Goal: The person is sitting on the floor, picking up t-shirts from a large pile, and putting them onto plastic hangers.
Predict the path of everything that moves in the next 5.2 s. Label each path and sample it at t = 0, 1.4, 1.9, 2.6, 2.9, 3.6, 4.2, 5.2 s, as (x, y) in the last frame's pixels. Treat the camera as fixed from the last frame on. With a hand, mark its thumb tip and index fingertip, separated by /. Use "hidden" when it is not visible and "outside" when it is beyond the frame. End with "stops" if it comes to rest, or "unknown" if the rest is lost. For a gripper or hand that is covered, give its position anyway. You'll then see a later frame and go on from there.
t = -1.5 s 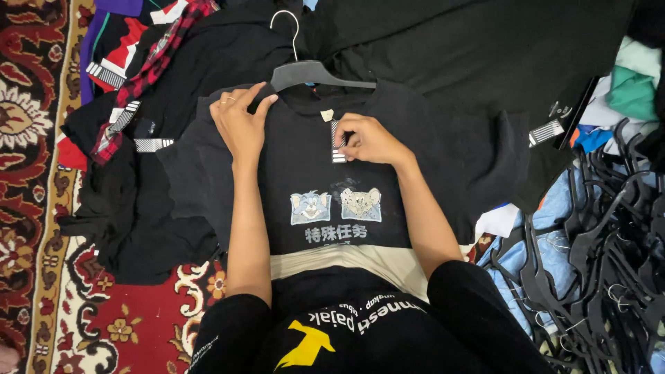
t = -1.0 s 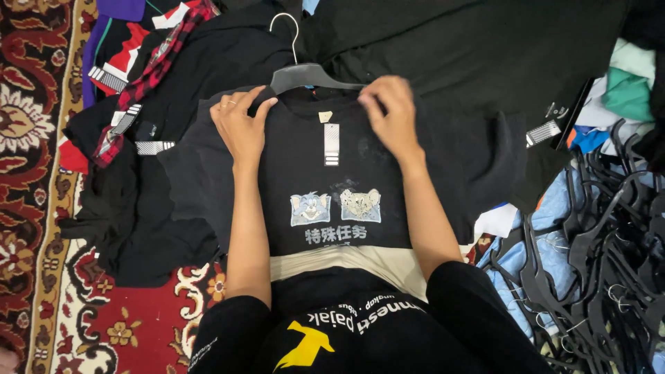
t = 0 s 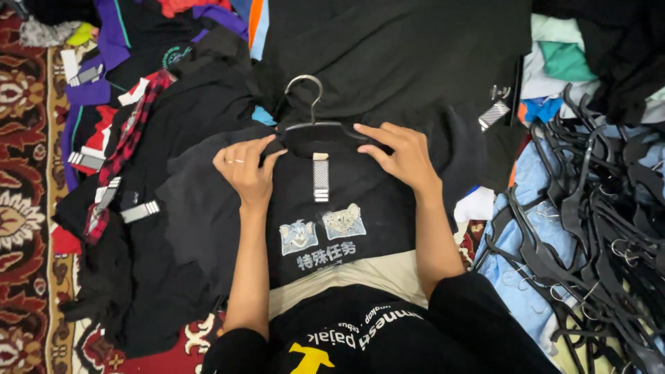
black t-shirt with cartoon print: (324, 220) (417, 105) (421, 90) (412, 93) stops
black plastic hanger: (314, 130) (613, 70) (565, 87) hidden hidden hidden hidden hidden
black shirt with red plaid trim: (161, 177) (161, 177) (161, 177) (161, 177) (161, 177) (161, 177) (161, 177) (118, 242)
left hand: (289, 149)/(272, 137) (251, 72)/(247, 39) (375, 108)/(361, 72) (370, 110)/(357, 76) (350, 114)/(353, 87) (255, 177)/(241, 160) (230, 167)/(231, 170) (203, 155)/(214, 159)
right hand: (359, 147)/(356, 129) (570, 132)/(579, 127) (549, 139)/(557, 124) (444, 131)/(467, 116) (453, 133)/(455, 118) (277, 125)/(267, 120) (273, 160)/(258, 148) (277, 147)/(267, 130)

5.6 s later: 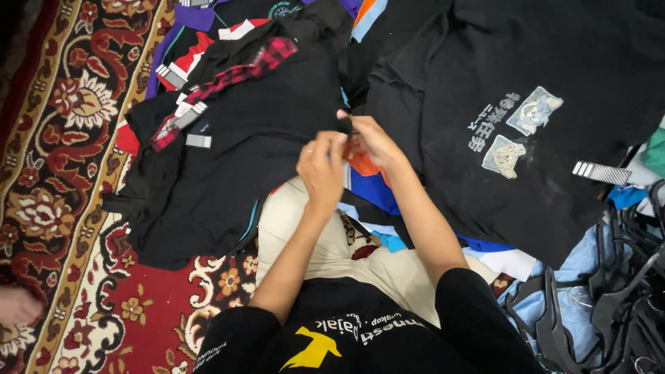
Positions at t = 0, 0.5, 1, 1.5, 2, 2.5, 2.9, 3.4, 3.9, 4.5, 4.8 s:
black shirt with red plaid trim: (249, 145) (271, 131) (325, 119) (309, 126) (312, 146) (361, 146) (356, 169) (345, 141) (360, 140) (346, 167) (355, 168)
left hand: (344, 136)/(342, 141) (301, 157)/(301, 130) (201, 187)/(213, 166) (159, 174)/(161, 163) (112, 197)/(126, 188) (209, 180)/(204, 173) (214, 200)/(235, 184) (170, 167)/(136, 128) (229, 152)/(207, 135) (208, 192)/(187, 178) (270, 123)/(261, 109)
right hand: (345, 118)/(342, 128) (400, 91)/(397, 91) (483, 75)/(472, 83) (448, 112)/(448, 114) (531, 104)/(539, 87) (557, 124)/(548, 121) (508, 155)/(536, 119) (577, 117)/(572, 111) (475, 142)/(466, 126) (502, 184)/(515, 163) (461, 112)/(468, 97)

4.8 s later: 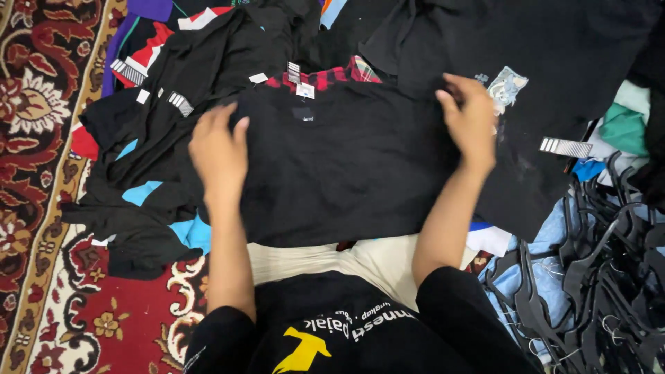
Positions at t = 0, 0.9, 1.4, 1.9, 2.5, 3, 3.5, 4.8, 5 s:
black plastic hanger: hidden hidden hidden hidden hidden (581, 354) (536, 335) (549, 287) (521, 281)
left hand: (244, 121)/(232, 107) (270, 90)/(272, 88) (289, 103)/(286, 79) (310, 99)/(289, 72) (294, 121)/(301, 118) (470, 221)/(479, 234) (514, 310)/(521, 319) (498, 241)/(511, 238) (464, 221)/(474, 222)
right hand: (440, 96)/(446, 79) (410, 94)/(412, 96) (405, 86)/(408, 88) (427, 81)/(430, 75) (506, 148)/(503, 153) (559, 260)/(546, 258) (500, 327)/(516, 330) (532, 284)/(539, 281) (525, 249)/(536, 249)

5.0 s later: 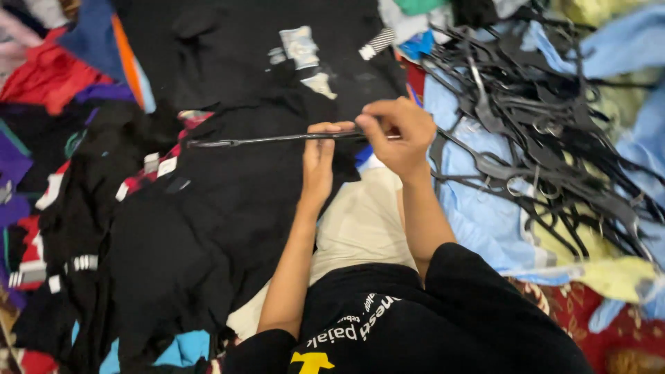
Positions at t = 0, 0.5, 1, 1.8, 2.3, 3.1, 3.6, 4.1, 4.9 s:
black shirt with red plaid trim: (229, 208) (229, 208) (229, 208) (229, 208) (251, 221) (245, 226) (240, 232) (234, 239) (234, 246)
black plastic hanger: (348, 133) (195, 170) (131, 216) (90, 231) (181, 142) (168, 156) (117, 216) (100, 254) (68, 269)
left hand: (329, 135)/(339, 130) (243, 162)/(238, 145) (193, 184)/(183, 166) (154, 206)/(115, 195) (120, 250)/(115, 249) (97, 261)/(100, 260) (97, 255)/(98, 256) (108, 248)/(109, 247) (100, 257)/(98, 264)
right hand: (359, 114)/(365, 108) (247, 92)/(243, 113) (177, 160)/(173, 164) (168, 196)/(156, 188) (232, 131)/(226, 111) (218, 145)/(211, 127) (172, 198)/(158, 183) (153, 241)/(139, 225) (172, 209)/(168, 203)

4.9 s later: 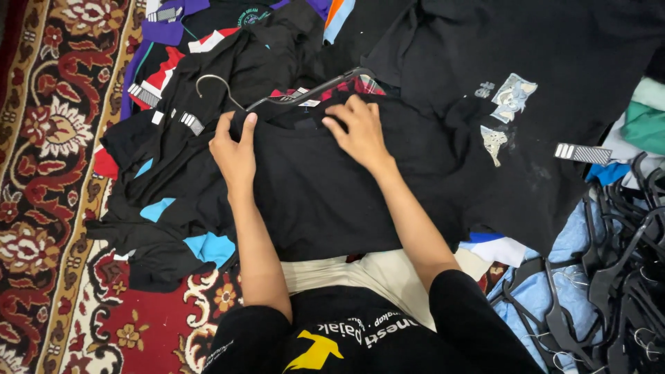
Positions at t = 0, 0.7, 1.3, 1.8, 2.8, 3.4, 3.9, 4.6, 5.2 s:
black shirt with red plaid trim: (322, 182) (319, 180) (328, 180) (330, 183) (335, 180) (345, 178) (390, 132) (507, 124) (507, 119)
black plastic hanger: (247, 114) (232, 123) (247, 120) (274, 119) (312, 95) (308, 89) (462, 15) outside outside
left hand: (253, 115)/(245, 118) (246, 126)/(230, 121) (267, 122)/(253, 114) (286, 123)/(269, 116) (275, 121)/(264, 119) (268, 118)/(257, 112) (274, 125)/(222, 90) (286, 127)/(282, 119) (434, 69)/(417, 4)
right hand: (325, 121)/(327, 114) (360, 112)/(361, 104) (356, 115)/(349, 101) (335, 120)/(335, 111) (363, 100)/(365, 87) (381, 113)/(379, 97) (501, 106)/(519, 85) (644, 180)/(659, 183) (623, 216)/(663, 213)

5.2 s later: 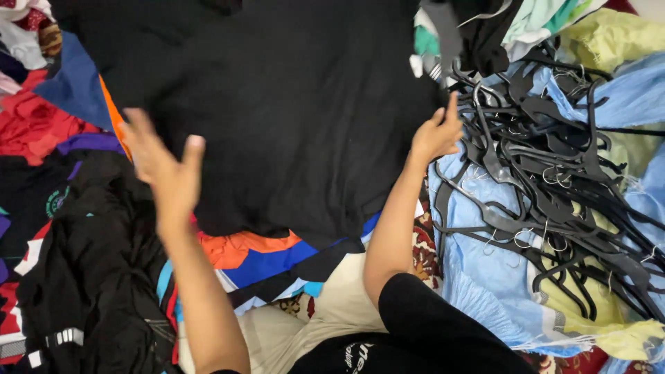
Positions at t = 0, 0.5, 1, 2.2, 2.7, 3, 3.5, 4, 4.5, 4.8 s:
black shirt with red plaid trim: (301, 119) (291, 111) (267, 132) stops
black t-shirt with star print: (99, 265) (99, 265) (99, 265) (42, 363) (73, 355) (93, 335) (69, 334) (105, 339) (140, 327) (123, 287)
left hand: (198, 140)/(135, 115) (264, 157)/(243, 135) (256, 163)/(236, 140) (180, 277)/(170, 276) (210, 277)/(204, 270) (136, 340)/(113, 338) (139, 330)/(152, 326) outside/(209, 321) (178, 362)/(175, 339) (72, 330)/outside
right hand: (440, 114)/(456, 93) (414, 104)/(436, 95) (304, 137)/(303, 120) (167, 248)/(164, 244) (201, 241)/(200, 239) (193, 227)/(203, 222) (198, 192)/(201, 197) (242, 146)/(246, 147) (306, 122)/(300, 118) (223, 163)/(222, 154)

